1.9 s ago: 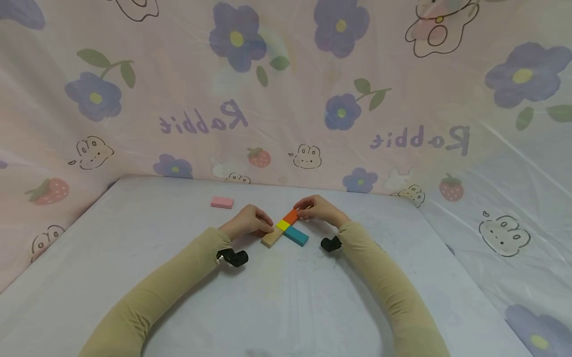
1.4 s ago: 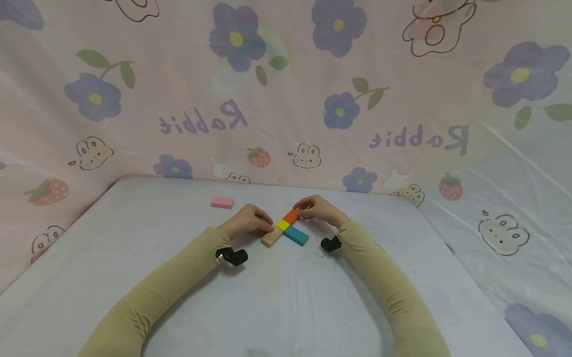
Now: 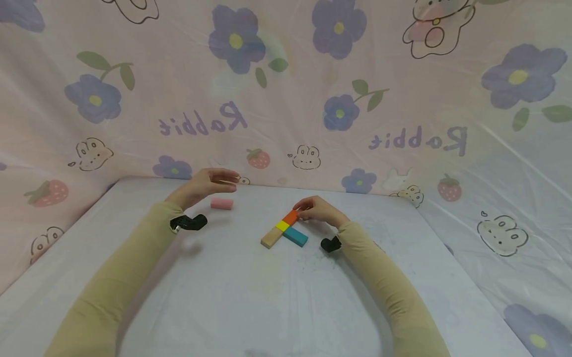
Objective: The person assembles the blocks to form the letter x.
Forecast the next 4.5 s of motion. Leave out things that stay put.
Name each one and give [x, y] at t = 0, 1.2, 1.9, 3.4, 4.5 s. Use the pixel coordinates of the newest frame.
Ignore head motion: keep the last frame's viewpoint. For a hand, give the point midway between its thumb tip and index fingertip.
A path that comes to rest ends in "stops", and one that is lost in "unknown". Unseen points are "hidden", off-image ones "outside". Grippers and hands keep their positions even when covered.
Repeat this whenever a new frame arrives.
pink rectangular block: [222, 203] [222, 203] [223, 204] [225, 204] [254, 207]
left hand: [237, 183] [224, 196] [226, 204] [228, 204] [258, 208]

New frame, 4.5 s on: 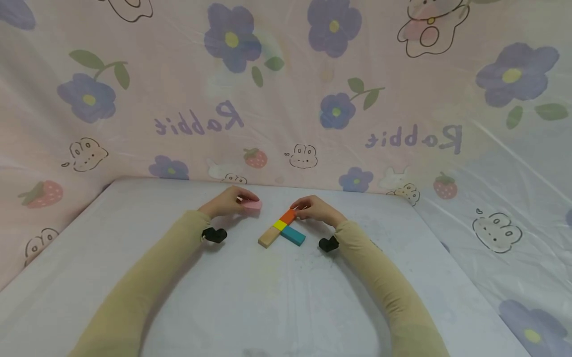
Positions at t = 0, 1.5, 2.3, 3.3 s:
pink rectangular block: [251, 206] [266, 218] [269, 220] [270, 220]
left hand: [256, 207] [271, 219] stops

